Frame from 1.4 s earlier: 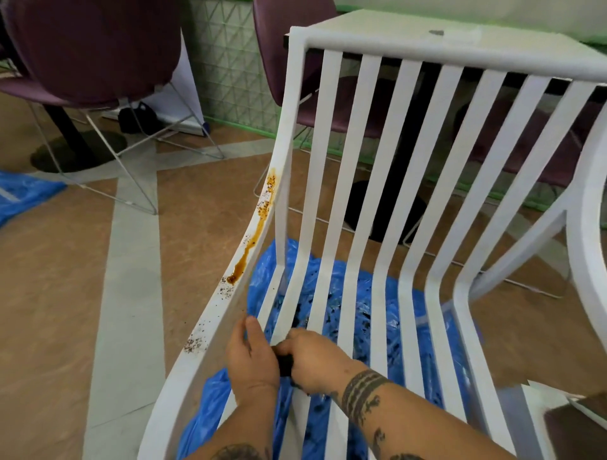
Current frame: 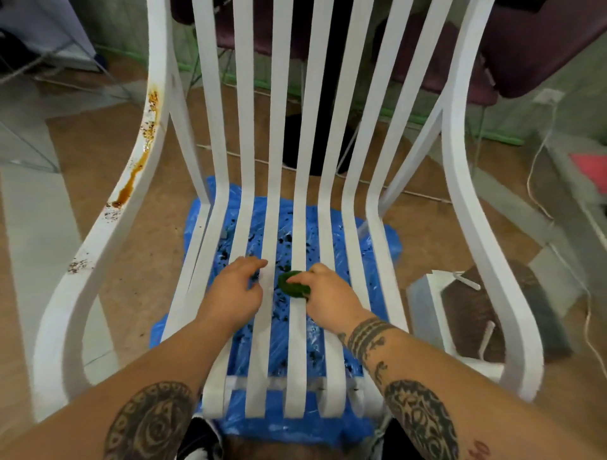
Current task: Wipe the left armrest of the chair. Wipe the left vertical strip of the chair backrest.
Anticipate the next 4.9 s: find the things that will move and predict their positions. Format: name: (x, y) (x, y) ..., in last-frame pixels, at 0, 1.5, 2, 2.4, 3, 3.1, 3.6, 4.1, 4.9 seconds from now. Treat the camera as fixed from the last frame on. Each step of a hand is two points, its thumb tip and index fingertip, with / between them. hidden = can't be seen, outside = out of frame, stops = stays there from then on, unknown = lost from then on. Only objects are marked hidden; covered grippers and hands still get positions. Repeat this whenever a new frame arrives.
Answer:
green rag: (292, 285) (323, 389) (238, 417) (266, 396) (144, 188) (148, 121) outside (158, 94) (152, 165)
left hand: (252, 284)/(262, 260) (294, 379)/(268, 356) (265, 272)/(267, 233) (279, 264)/(268, 252) (109, 100)/(96, 92) (76, 78)/(81, 73) (125, 163)/(141, 161) (123, 168)/(138, 162) (99, 180)/(126, 181)
right hand: (313, 295)/(289, 275) (386, 312)/(380, 271) (395, 262)/(377, 188) (272, 312)/(270, 297) (137, 146)/(153, 128) (148, 82)/(159, 69) outside (161, 77)/(140, 80) (160, 139)/(129, 138)

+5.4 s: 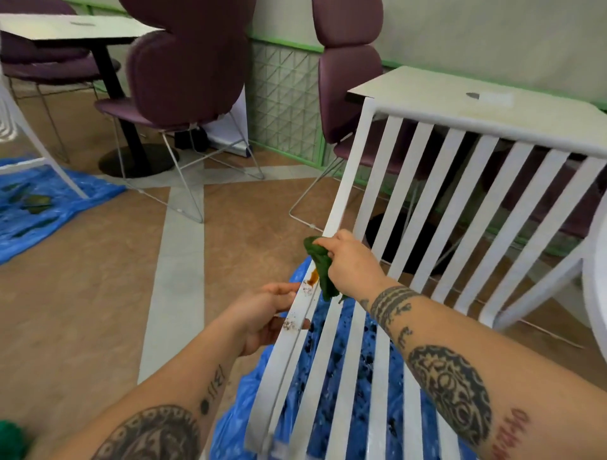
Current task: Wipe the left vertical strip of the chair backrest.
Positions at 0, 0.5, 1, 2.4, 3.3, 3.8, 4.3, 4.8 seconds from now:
green rag: (322, 266) (310, 302) (291, 360) (440, 449) (426, 364) (298, 318) (293, 300) (322, 223)
left hand: (297, 299)/(304, 294) (278, 302)/(289, 297) (266, 337)/(268, 329) (454, 429)/(425, 396) (377, 332)/(427, 339) (239, 336)/(246, 329) (213, 302)/(281, 353) (272, 303)/(269, 352)
right hand: (332, 255)/(314, 240) (323, 286)/(300, 272) (302, 335)/(274, 323) (460, 362)/(440, 375) (408, 374)/(403, 326) (290, 331)/(294, 290) (305, 310)/(284, 293) (327, 228)/(319, 212)

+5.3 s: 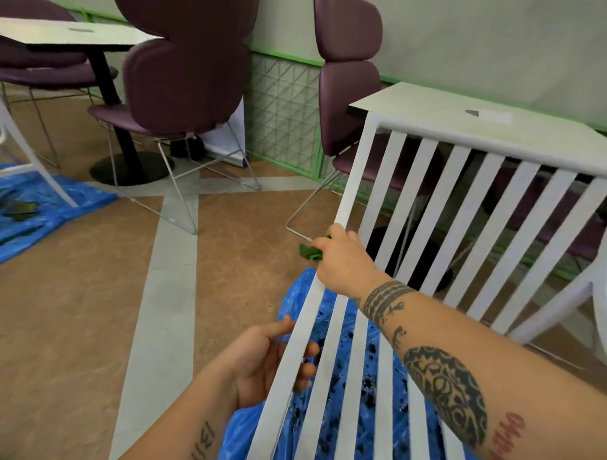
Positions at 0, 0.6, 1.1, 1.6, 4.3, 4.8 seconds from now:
green rag: (312, 251) (269, 353) outside (413, 453) hidden hidden
left hand: (292, 322)/(314, 342) (265, 327)/(283, 326) (224, 459)/(238, 440) (403, 372)/(398, 346) unknown
right hand: (323, 259)/(313, 248) (282, 369)/(267, 334) outside (451, 374)/(433, 401) (332, 327)/(333, 321) (331, 332)/(332, 323)

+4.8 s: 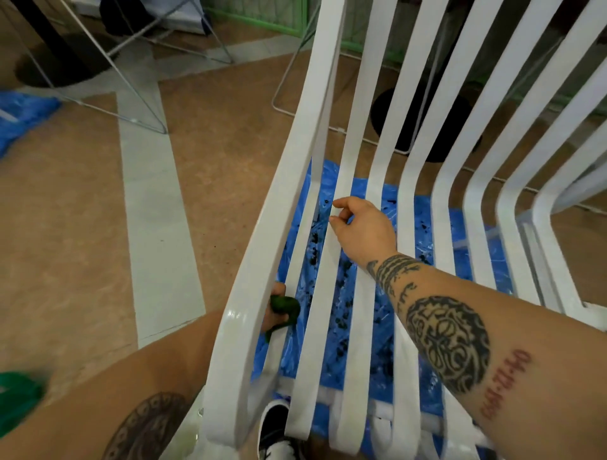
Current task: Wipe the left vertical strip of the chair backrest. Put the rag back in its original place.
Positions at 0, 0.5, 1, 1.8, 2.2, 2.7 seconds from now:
green rag: hidden (267, 308) (149, 132) hidden hidden outside
right hand: (334, 215)/(334, 204) (370, 283)/(360, 262) (550, 240)/(486, 159) unknown

